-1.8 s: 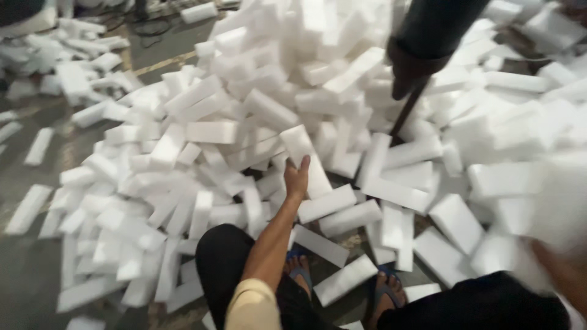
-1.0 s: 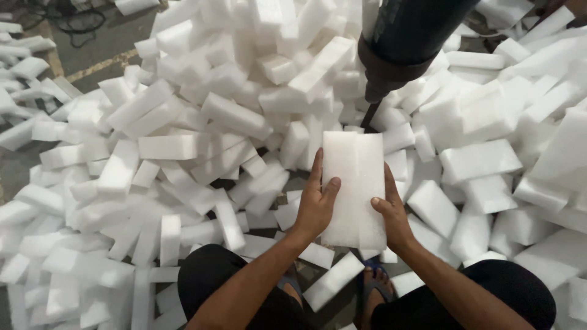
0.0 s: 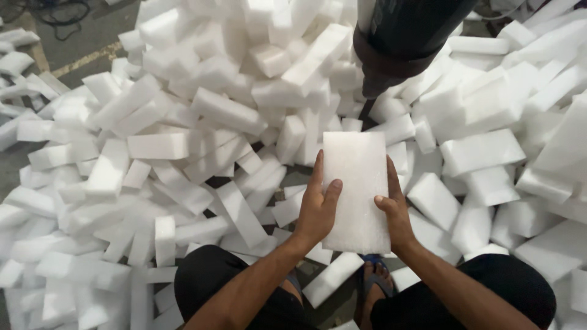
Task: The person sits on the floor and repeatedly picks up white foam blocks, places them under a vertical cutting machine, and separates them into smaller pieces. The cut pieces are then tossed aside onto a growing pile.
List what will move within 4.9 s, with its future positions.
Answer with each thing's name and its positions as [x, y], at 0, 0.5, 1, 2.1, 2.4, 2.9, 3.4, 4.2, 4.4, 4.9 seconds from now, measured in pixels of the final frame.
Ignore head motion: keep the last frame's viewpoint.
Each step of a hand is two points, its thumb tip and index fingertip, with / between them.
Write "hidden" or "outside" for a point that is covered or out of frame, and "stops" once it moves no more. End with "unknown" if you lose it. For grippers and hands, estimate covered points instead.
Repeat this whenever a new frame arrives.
narrow white foam block: [340, 191] [343, 150] [338, 53] [345, 190] [350, 219] [342, 217] hidden hidden hidden hidden
wide white foam block: [372, 192] [387, 155] [379, 80] [376, 188] [382, 218] [373, 220] hidden hidden hidden hidden
narrow white foam block: [298, 206] [298, 206] [298, 206] [298, 206] [298, 206] [298, 206] [298, 206] [308, 213] [332, 192] [345, 197]
wide white foam block: [472, 229] [472, 229] [472, 229] [472, 229] [472, 229] [472, 229] [481, 247] [495, 278] [524, 244] [387, 183]
left hand: [338, 182]/[321, 152] [337, 136]/[324, 111] [336, 37]/[323, 17] [345, 179]/[326, 145] [351, 215]/[334, 176] [344, 213]/[321, 177] [36, 305]/outside [314, 223]/[301, 198] [332, 209]/[326, 192] [342, 192]/[326, 156]
right hand: [376, 204]/[386, 156] [395, 160]/[389, 135] [388, 64]/[383, 55] [372, 199]/[390, 150] [377, 223]/[397, 175] [370, 203]/[382, 170] [500, 207]/[497, 176] [473, 294]/[509, 264] [523, 271]/[555, 258] [413, 180]/[415, 150]

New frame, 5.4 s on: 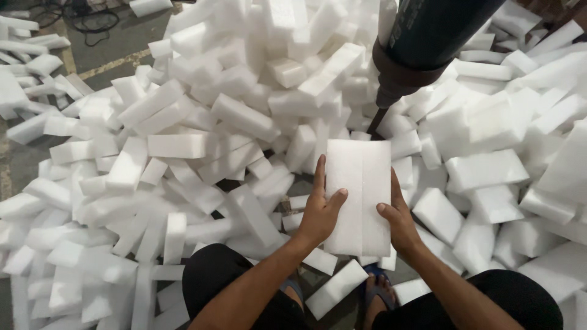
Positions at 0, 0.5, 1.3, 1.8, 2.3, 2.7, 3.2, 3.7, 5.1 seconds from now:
narrow white foam block: [344, 197] [348, 197] [352, 172] [354, 84] [351, 88] [350, 157] [351, 219] [337, 197] hidden
wide white foam block: [376, 198] [380, 201] [391, 178] [391, 123] [386, 128] [380, 162] [381, 222] [364, 177] hidden
left hand: [344, 193]/[321, 158] [349, 192]/[329, 158] [346, 161]/[331, 137] [351, 71]/[336, 48] [351, 76]/[335, 53] [349, 147]/[330, 116] [351, 213]/[335, 179] [335, 214]/[350, 193] [354, 208]/[359, 187]
right hand: [377, 210]/[388, 167] [380, 204]/[390, 169] [405, 171]/[383, 169] [402, 82]/[380, 86] [398, 83]/[377, 87] [390, 155]/[390, 129] [375, 236]/[398, 187] [418, 189]/[402, 172] [574, 270]/outside

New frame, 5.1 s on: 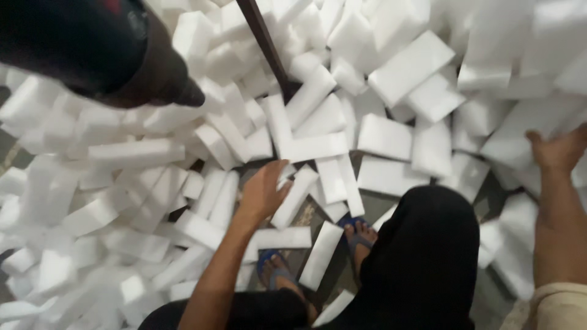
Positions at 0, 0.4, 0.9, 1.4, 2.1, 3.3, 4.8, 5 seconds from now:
narrow white foam block: [314, 147] [328, 152] [305, 177] [274, 193] [260, 192] [242, 168] [235, 162] [255, 191]
wide white foam block: [530, 133] [528, 128] [463, 144] [310, 179] [292, 178] [276, 150] [260, 150] [284, 178]
left hand: [284, 181]/[279, 158] [320, 167]/[314, 144] [300, 200]/[284, 167] [265, 194]/[241, 165] [252, 189]/[228, 163] [227, 162]/[205, 138] [229, 154]/[200, 130] [253, 184]/[220, 158]
right hand: [520, 125]/outside [504, 135]/[582, 111] [477, 151]/[497, 128] [327, 169]/[324, 121] [298, 191]/[300, 137] [288, 161]/[285, 119] [266, 154]/[273, 106] [288, 191]/[298, 135]

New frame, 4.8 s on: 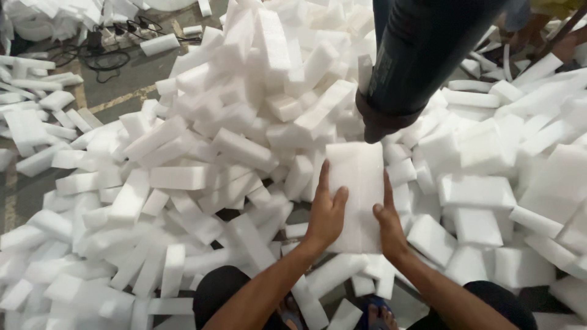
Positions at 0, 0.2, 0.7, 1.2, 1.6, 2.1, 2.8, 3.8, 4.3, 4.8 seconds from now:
narrow white foam block: [342, 197] [346, 227] [346, 225] [343, 175] [321, 163] hidden hidden hidden hidden hidden
wide white foam block: [371, 197] [375, 228] [374, 205] [378, 179] [352, 164] hidden hidden hidden hidden hidden
narrow white foam block: [334, 273] [334, 273] [334, 273] [334, 273] [334, 273] [334, 273] [342, 264] [358, 231] [349, 236] [351, 234]
wide white foam block: [524, 267] [524, 267] [524, 267] [524, 267] [524, 267] [516, 272] [507, 278] [414, 223] [380, 237] [381, 235]
left hand: [345, 189]/[326, 161] [349, 220]/[330, 188] [341, 237]/[358, 228] [352, 190]/[335, 162] [320, 167]/[300, 148] unknown
right hand: [374, 202]/[384, 172] [372, 241]/[390, 202] [421, 228]/[404, 203] [393, 197]/[400, 175] [377, 181]/[379, 169] [427, 213]/[436, 191] [519, 274]/[522, 289] [444, 217]/[439, 194] [389, 242]/[393, 209] [383, 242]/[392, 206]

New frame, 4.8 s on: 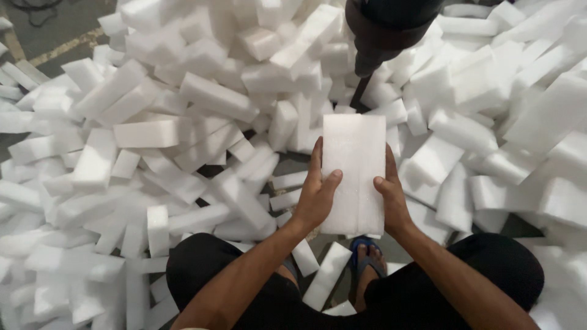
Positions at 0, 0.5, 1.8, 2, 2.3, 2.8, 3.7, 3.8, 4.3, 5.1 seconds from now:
narrow white foam block: [341, 174] [340, 175] [335, 26] [335, 30] [339, 59] [337, 149] [329, 155] [326, 149] [320, 83] hidden
wide white foam block: [371, 175] [370, 178] [374, 90] [376, 90] [373, 95] [364, 148] [361, 133] [360, 134] [353, 93] hidden
left hand: [339, 173]/[321, 137] [337, 173]/[322, 140] [330, 20]/[318, 2] [329, 26]/[318, 6] [331, 54]/[316, 34] [335, 142]/[316, 113] [317, 167]/[333, 156] [308, 154]/[304, 128] [307, 106]/[280, 78] [307, 173]/[304, 149]
right hand: [374, 181]/[383, 144] [371, 187]/[385, 145] [388, 34]/[374, 34] [386, 41]/[374, 38] [382, 65]/[371, 56] [366, 148]/[375, 113] [382, 163]/[387, 139] [376, 163]/[384, 140] [380, 105]/[377, 93] [424, 139]/[444, 130]

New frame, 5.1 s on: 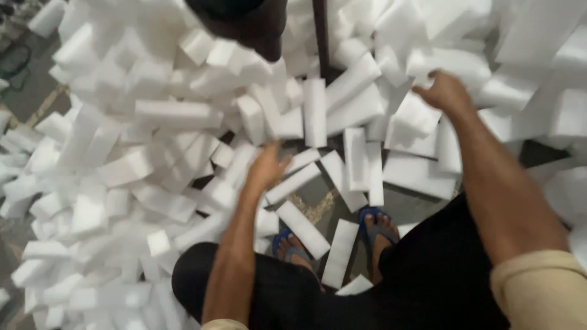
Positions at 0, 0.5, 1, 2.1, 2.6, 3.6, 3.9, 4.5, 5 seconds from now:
narrow white foam block: [293, 183] [295, 181] [299, 139] [287, 160] [287, 155] outside [240, 33] [283, 153] [326, 178]
wide white foam block: [415, 117] [418, 108] [332, 111] [322, 146] [322, 143] [304, 48] [307, 58] [322, 136] [354, 176]
left hand: [290, 156]/[281, 133] [293, 182]/[294, 164] [304, 146]/[287, 129] [300, 154]/[273, 124] [299, 154]/[274, 125] [245, 3]/outside [257, 34]/[237, 8] [300, 143]/[271, 114] [338, 170]/[313, 134]
right hand: [405, 84]/[427, 66] [382, 106]/[434, 77] [341, 123]/[345, 85] [345, 164]/[345, 112] [344, 160]/[346, 109] [315, 0]/[303, 4] [323, 27]/[310, 27] [336, 152]/[346, 102] [366, 148]/[375, 101]

